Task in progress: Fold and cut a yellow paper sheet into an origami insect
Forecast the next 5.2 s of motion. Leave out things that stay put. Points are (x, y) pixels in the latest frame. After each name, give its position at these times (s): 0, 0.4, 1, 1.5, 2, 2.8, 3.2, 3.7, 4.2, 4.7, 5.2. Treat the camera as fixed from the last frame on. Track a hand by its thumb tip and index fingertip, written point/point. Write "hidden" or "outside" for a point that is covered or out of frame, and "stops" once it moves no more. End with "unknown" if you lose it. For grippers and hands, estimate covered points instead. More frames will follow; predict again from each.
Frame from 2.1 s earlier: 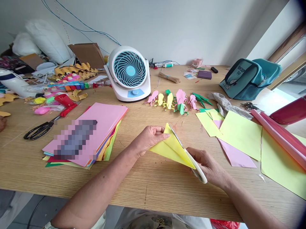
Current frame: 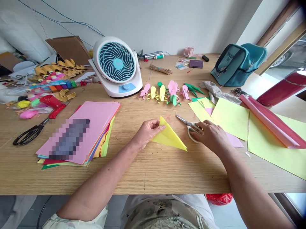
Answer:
folded yellow paper: (168, 135) (170, 135) (173, 134) (176, 135) (185, 144) (190, 134) (184, 133) (176, 129) (177, 130) (178, 134) (183, 128)
left hand: (169, 126)/(165, 128) (171, 127)/(167, 128) (173, 132)/(168, 133) (171, 132)/(164, 136) (177, 139)/(174, 143) (171, 130)/(166, 136) (163, 122)/(161, 128) (176, 134)/(173, 132) (174, 133)/(175, 130) (176, 136)/(179, 134) (171, 128)/(174, 123)
right hand: (192, 131)/(195, 128) (182, 135)/(180, 135) (183, 133)/(185, 138) (187, 137)/(184, 141) (181, 137)/(193, 141) (191, 126)/(196, 135) (189, 126)/(194, 135) (184, 129)/(182, 133) (188, 127)/(180, 122) (185, 132)/(181, 117) (191, 121)/(187, 117)

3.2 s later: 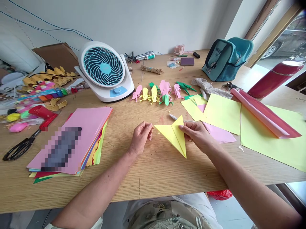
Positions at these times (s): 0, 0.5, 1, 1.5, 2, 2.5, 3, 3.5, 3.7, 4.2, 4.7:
folded yellow paper: (175, 134) (167, 130) (167, 132) (169, 135) (174, 128) (173, 127) (173, 130) (169, 131) (168, 138) (166, 132) (169, 134)
left hand: (154, 124)/(153, 130) (167, 135)/(165, 133) (164, 135)/(167, 131) (167, 137)/(171, 135) (161, 130)/(166, 124) (164, 134)/(168, 129) (163, 138)/(168, 126) (162, 135)/(167, 125) (169, 137)/(168, 126) (162, 133)/(163, 128) (157, 135)/(167, 127)
right hand: (178, 126)/(185, 135) (173, 130)/(173, 134) (177, 128)/(170, 123) (174, 134)/(170, 119) (180, 121)/(178, 117) (179, 123)/(177, 123) (179, 125)/(173, 121) (179, 126)/(173, 119) (177, 130)/(167, 121) (171, 135)/(164, 127) (168, 142)/(165, 135)

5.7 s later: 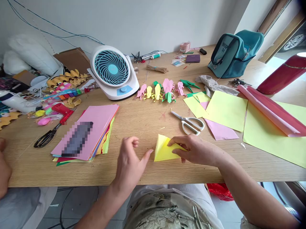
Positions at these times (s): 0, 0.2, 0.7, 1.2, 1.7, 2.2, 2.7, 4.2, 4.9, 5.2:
folded yellow paper: (165, 149) (164, 152) (164, 166) (158, 153) (161, 156) (160, 153) (160, 153) (161, 151) (163, 152) (168, 151)
left hand: (148, 150)/(139, 141) (181, 217)/(187, 206) (160, 164)/(163, 158) (152, 165)/(161, 158) (157, 166)/(165, 155) (157, 167)/(160, 165) (158, 167)/(161, 163) (163, 169)/(162, 164) (165, 169)/(167, 152) (165, 166)/(168, 150)
right hand: (175, 151)/(170, 150) (171, 157)/(167, 155) (150, 152)/(169, 161) (151, 148)/(155, 147) (160, 145)/(164, 147) (174, 159)/(165, 156) (174, 164)/(170, 162) (167, 159)/(166, 147) (170, 160)/(173, 161) (174, 165)/(175, 166)

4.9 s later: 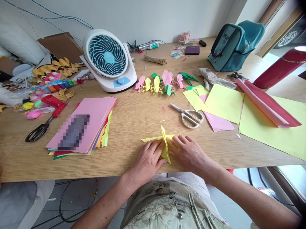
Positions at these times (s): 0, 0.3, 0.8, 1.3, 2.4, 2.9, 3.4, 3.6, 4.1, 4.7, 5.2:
folded yellow paper: (164, 144) (168, 142) (169, 144) (169, 145) (170, 144) (170, 141) (166, 139) (160, 136) (162, 121) (158, 127) (160, 132)
white-handled scissors: (186, 114) (186, 114) (186, 114) (186, 114) (186, 114) (186, 114) (186, 114) (186, 114) (189, 114) (194, 113) (194, 113)
left hand: (166, 159)/(168, 144) (166, 157)/(169, 141) (170, 161)/(169, 142) (174, 165)/(172, 144) (174, 170)/(171, 142) (182, 155)/(172, 138) (177, 157)/(171, 134) (171, 153)/(167, 132) (174, 132)/(170, 116) (161, 133)/(163, 124) (165, 155)/(164, 134)
right hand: (171, 151)/(173, 152) (174, 155)/(175, 157) (176, 154)/(170, 144) (176, 152)/(173, 138) (178, 155)/(180, 134) unknown

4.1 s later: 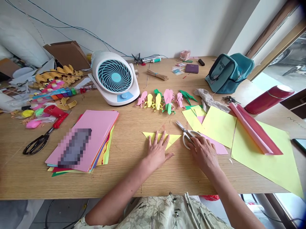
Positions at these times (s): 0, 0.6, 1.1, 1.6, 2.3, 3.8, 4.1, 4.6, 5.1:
folded yellow paper: (163, 139) (159, 147) (160, 152) (160, 154) (157, 155) (158, 157) (159, 157) (157, 156) (156, 153)
left hand: (174, 152)/(170, 135) (162, 154)/(163, 143) (164, 176)/(164, 153) (165, 173)/(163, 155) (148, 144)/(147, 136) (154, 154)/(157, 152) (152, 156)/(157, 154) (153, 149)/(156, 149) (151, 141)/(153, 141)
right hand: (191, 143)/(190, 140) (171, 152)/(167, 139) (173, 149)/(170, 137) (172, 149)/(174, 147) (167, 155)/(161, 148) (166, 154)/(161, 147) (166, 154)/(161, 147) (167, 154)/(161, 147) (168, 156)/(163, 153)

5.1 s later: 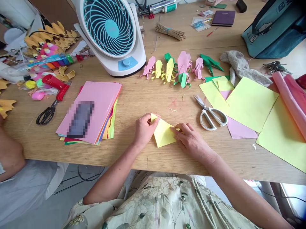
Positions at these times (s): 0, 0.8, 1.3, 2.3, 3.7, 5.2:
left hand: (158, 119)/(160, 118) (158, 119)/(160, 119) (159, 120)/(160, 120) (159, 140)/(164, 138) (153, 146)/(164, 143) (161, 143)/(161, 143)
right hand: (177, 136)/(171, 132) (177, 135)/(169, 128) stops

